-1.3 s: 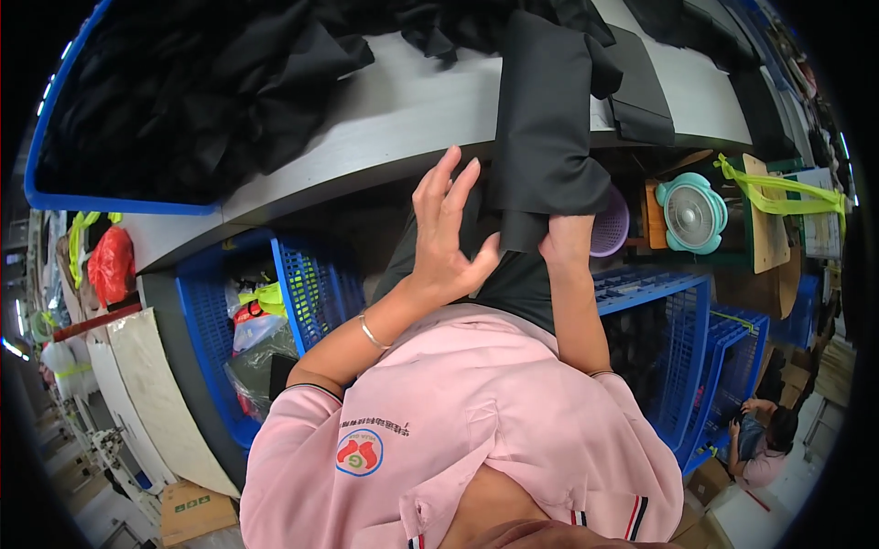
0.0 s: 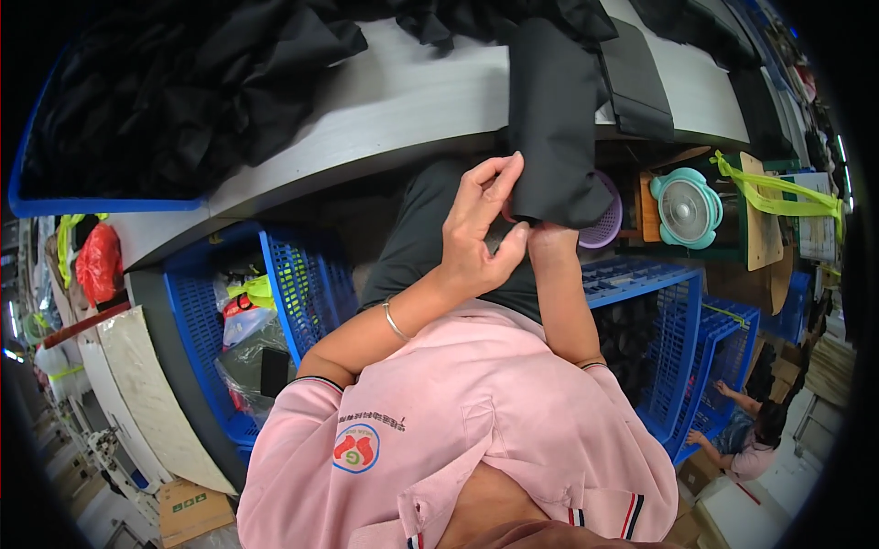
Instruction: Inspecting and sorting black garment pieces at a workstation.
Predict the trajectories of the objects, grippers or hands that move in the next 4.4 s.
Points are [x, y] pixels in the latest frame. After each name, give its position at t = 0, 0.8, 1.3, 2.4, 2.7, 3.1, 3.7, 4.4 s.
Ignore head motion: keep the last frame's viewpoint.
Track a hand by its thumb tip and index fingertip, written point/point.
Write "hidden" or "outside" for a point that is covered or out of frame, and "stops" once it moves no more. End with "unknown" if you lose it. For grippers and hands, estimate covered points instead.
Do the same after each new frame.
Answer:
black fabric garment piece: [554, 126] [516, 113] [502, 115] [457, 216] [529, 234] [619, 335] hidden hidden
black fabric garment piece: hidden hidden hidden hidden hidden [573, 33] [573, 33] [519, 98]
left hand: [515, 219]/[527, 163] [468, 184]/[477, 176] [434, 172]/[415, 151] [427, 188]/[454, 188] [500, 197]/[516, 201] [514, 223]/[517, 219] [474, 207]/[486, 201] [493, 130]/[498, 115]
right hand: [548, 162]/[533, 147] [463, 177]/[462, 161] [451, 174]/[463, 170] [521, 229]/[510, 216] [591, 255]/[588, 246] [642, 362]/[653, 371] [628, 40]/[625, 42] [554, 157]/[552, 134]

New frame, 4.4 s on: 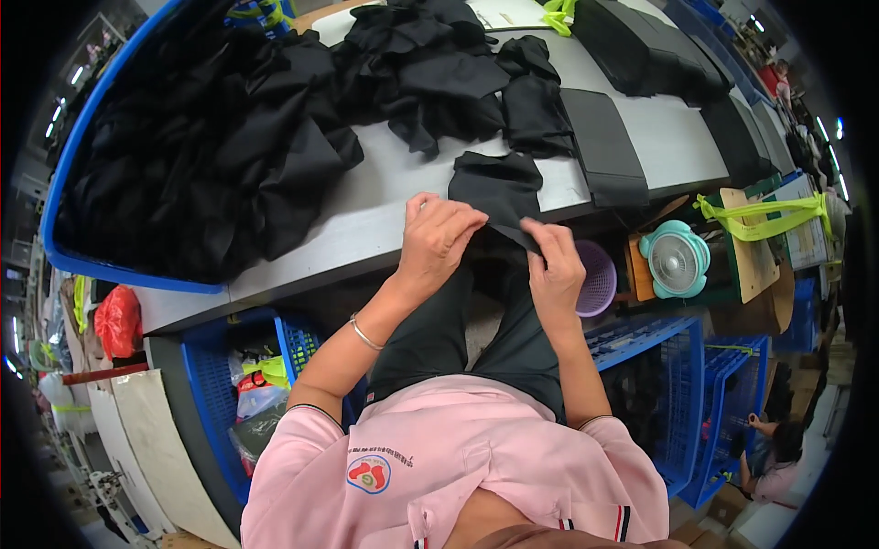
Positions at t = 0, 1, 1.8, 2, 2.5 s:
black fabric garment piece: [497, 196] [543, 270] [556, 292] [568, 258] [466, 251]
left hand: [475, 231]/[478, 218] [555, 372]/[560, 363] [499, 239]/[480, 216] [551, 352]/[552, 308] [436, 205]/[445, 211]
right hand: [530, 248]/[526, 229] [524, 196]/[518, 180] [537, 296]/[547, 267] [532, 260]/[539, 236] [456, 294]/[454, 274]

